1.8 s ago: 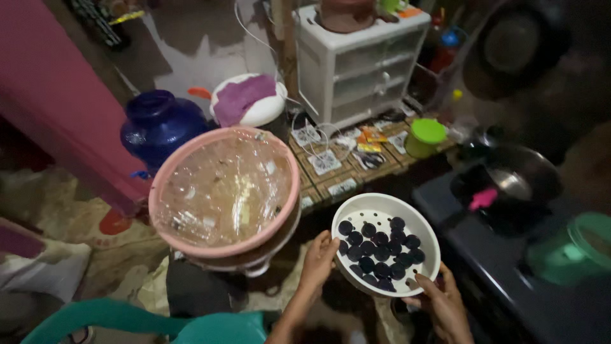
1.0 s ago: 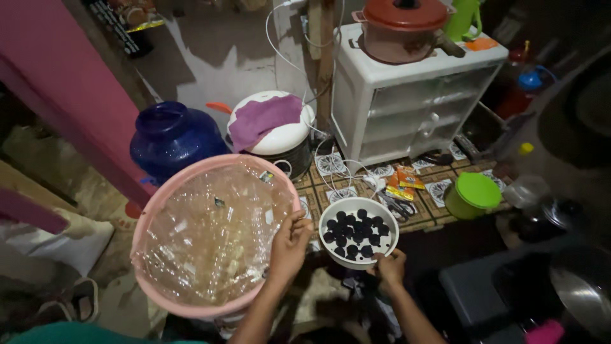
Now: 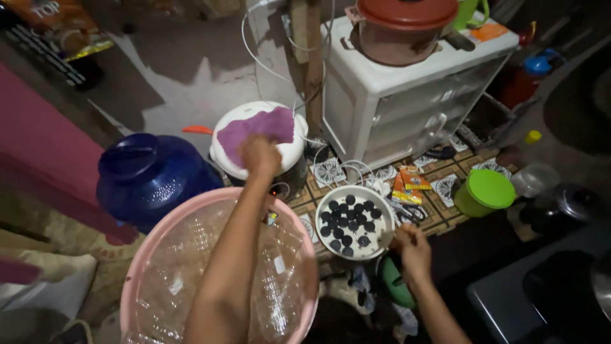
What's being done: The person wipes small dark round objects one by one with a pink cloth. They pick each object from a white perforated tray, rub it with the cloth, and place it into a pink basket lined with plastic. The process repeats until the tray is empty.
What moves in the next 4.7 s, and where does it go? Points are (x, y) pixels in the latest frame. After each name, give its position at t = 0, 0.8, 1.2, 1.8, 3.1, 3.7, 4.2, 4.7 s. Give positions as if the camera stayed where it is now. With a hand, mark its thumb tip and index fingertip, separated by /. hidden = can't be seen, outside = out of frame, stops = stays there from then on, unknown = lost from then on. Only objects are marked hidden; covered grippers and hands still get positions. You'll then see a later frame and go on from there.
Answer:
pink and purple cloth: (256, 133) (431, 249) (431, 265) (425, 247) (410, 234) (403, 231) (375, 236) (338, 239)
left hand: (273, 145)/(271, 141) (378, 264)/(375, 254) (375, 245)/(374, 238) (375, 217)/(384, 224) (380, 211)/(384, 214) (410, 231)/(414, 237) (383, 231)/(386, 241) (339, 243)/(345, 239)
right hand: (400, 230)/(401, 225) (447, 253)/(447, 245) (462, 249)/(450, 241) (424, 249)/(420, 233) (428, 229)/(427, 213) (425, 219)/(416, 213) (390, 215)/(379, 220) (339, 227)/(331, 226)

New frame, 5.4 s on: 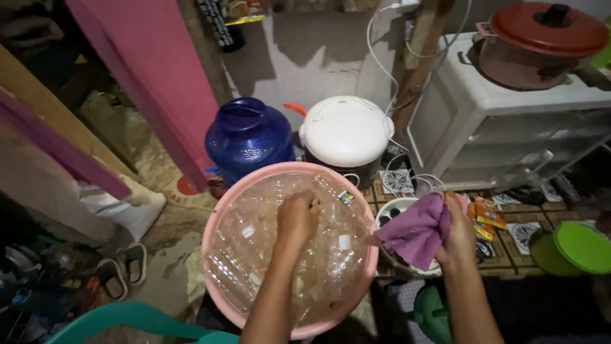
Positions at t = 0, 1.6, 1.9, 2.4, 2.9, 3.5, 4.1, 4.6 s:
white perforated round tray: (411, 237) (452, 215) (421, 212) (302, 200) (294, 198) (343, 206) (334, 194) (315, 184)
pink and purple cloth: (420, 229) (369, 321) (344, 307) (271, 307) (266, 300) (291, 287) (287, 273) (270, 271)
pink basket with clear plastic: (290, 248) (290, 248) (290, 248) (290, 248) (292, 258) (343, 271) (417, 247) (419, 241)
wide metal pan with handles: hidden hidden hidden hidden hidden hidden (397, 293) (395, 280)
small black round cap: (314, 203) (286, 188) (286, 188) hidden hidden hidden hidden hidden
left hand: (316, 204)/(316, 201) (392, 290)/(389, 264) (350, 246)/(348, 220) (263, 245)/(267, 223) (255, 242)/(261, 223) (298, 236)/(300, 210) (288, 223)/(295, 203) (269, 214)/(275, 194)
right hand: (447, 196)/(440, 192) (495, 253)/(495, 252) (503, 226)/(500, 220) (410, 224)/(401, 221) (361, 269)/(356, 271) (398, 283)/(396, 282) (419, 299)/(423, 296) (411, 303)/(416, 301)

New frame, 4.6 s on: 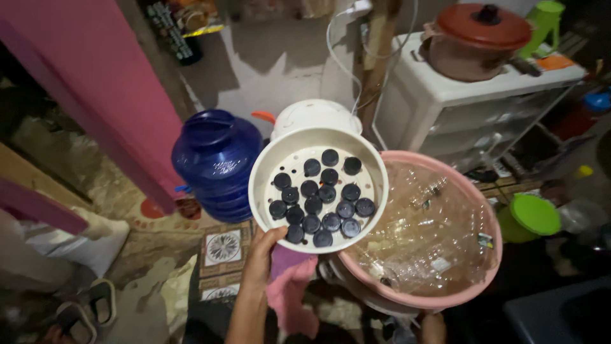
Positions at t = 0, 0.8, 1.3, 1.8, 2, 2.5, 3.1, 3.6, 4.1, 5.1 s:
white perforated round tray: (318, 190) (258, 250) stops
pink and purple cloth: (291, 290) (264, 309) (260, 306) (293, 311) (295, 318) (291, 301) (285, 302) (263, 256) stops
wide metal pan with handles: (396, 272) (220, 277) stops
left hand: (281, 229)/(281, 207) (251, 277)/(248, 265) (250, 279)/(228, 283) (284, 292)/(277, 271) (269, 288)/(262, 268) (264, 253)/(263, 246) (280, 245)/(283, 240) (263, 247)/(265, 244) (248, 230)/(258, 231) (264, 234)/(268, 233)
right hand: (418, 292)/(421, 289) (316, 330)/(309, 327) (305, 310)/(299, 305) (297, 317)/(290, 293) (307, 328)/(299, 305) (308, 311)/(301, 296) (302, 303)/(298, 298) (274, 261)/(275, 257) (273, 238)/(280, 241) (267, 249)/(266, 242)

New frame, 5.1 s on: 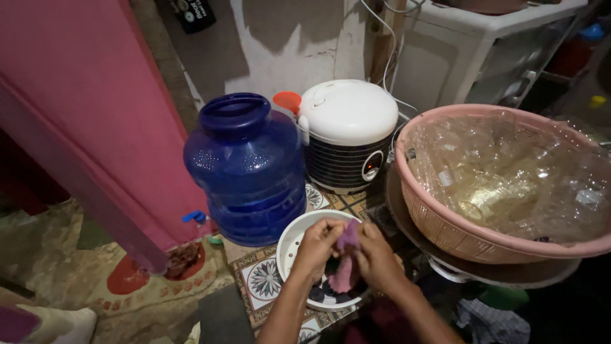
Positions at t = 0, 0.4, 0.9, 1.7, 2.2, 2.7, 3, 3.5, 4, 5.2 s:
pink and purple cloth: (347, 254) (353, 249) (353, 238) (364, 245) (352, 257) (361, 253) (357, 254) (365, 239) (373, 254) (344, 269)
small black round cap: (329, 228) (332, 223) (347, 233) (359, 237) (365, 230) hidden hidden hidden hidden hidden
left hand: (341, 228)/(346, 226) (324, 219)/(329, 216) (341, 235)/(346, 227) (346, 233)/(356, 230) (351, 228)/(356, 228) (360, 231)/(348, 212) (357, 233)/(347, 217) (356, 230)/(349, 208) (340, 271)/(342, 253) (341, 240)/(347, 237)
right hand: (353, 246)/(348, 237) (371, 228)/(362, 220) (363, 217)/(354, 209) (372, 213)/(355, 211) (360, 236)/(365, 218) (443, 204)/(452, 198) (452, 207)/(457, 208) (386, 248)/(400, 213) (395, 219)/(387, 223) (350, 262)/(349, 234)

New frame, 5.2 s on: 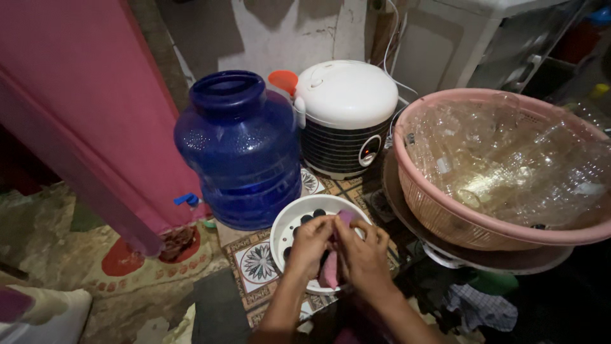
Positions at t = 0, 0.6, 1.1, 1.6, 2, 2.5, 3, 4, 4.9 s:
pink and purple cloth: (335, 250) (345, 249) (337, 235) (345, 240) (344, 246) (350, 250) (357, 240) (371, 222) (353, 230)
small black round cap: hidden (338, 235) (342, 228) (346, 220) (347, 229) (361, 227) (462, 186) hidden hidden
left hand: (333, 222)/(339, 219) (336, 227)/(336, 223) (343, 239)/(347, 231) (338, 228)/(344, 223) (338, 234)/(343, 227) (347, 224)/(355, 224) (351, 224)/(357, 221) (327, 256)/(330, 249) (337, 243)/(343, 233)
right hand: (341, 243)/(340, 215) (345, 239)/(354, 213) (353, 228)/(344, 217) (352, 230)/(356, 211) (363, 219)/(356, 213) (354, 237)/(358, 212) (449, 193)/(462, 180) (378, 217)/(378, 218) (352, 232)/(350, 237)

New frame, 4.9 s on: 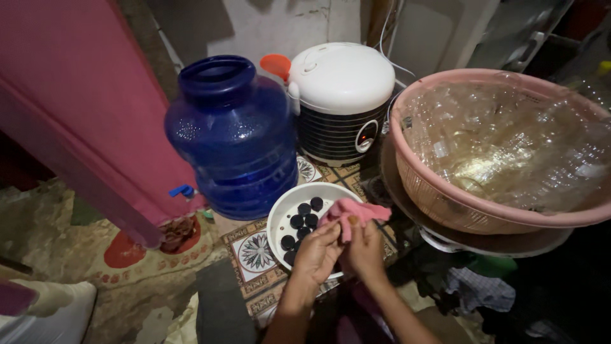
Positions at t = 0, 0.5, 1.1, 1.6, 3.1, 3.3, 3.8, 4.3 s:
pink and purple cloth: (351, 218) (348, 241) (351, 220) (353, 217) (334, 230) (324, 226) (334, 210) (344, 236)
small black round cap: hidden (330, 218) hidden hidden (445, 168) (454, 171) (455, 179) (455, 179)
left hand: (336, 231)/(342, 221) (340, 219)/(340, 207) (329, 214)/(343, 217) (329, 213)/(339, 211) (330, 204)/(337, 198) (316, 200)/(321, 192) (330, 204)/(328, 185) (316, 258)/(318, 249)
right hand: (351, 220)/(348, 225) (348, 228)/(341, 225) (343, 236)/(342, 239) (339, 233)/(344, 240) (439, 188)/(438, 178) (447, 182)/(451, 184) (354, 233)/(368, 197) (354, 215)/(350, 203)

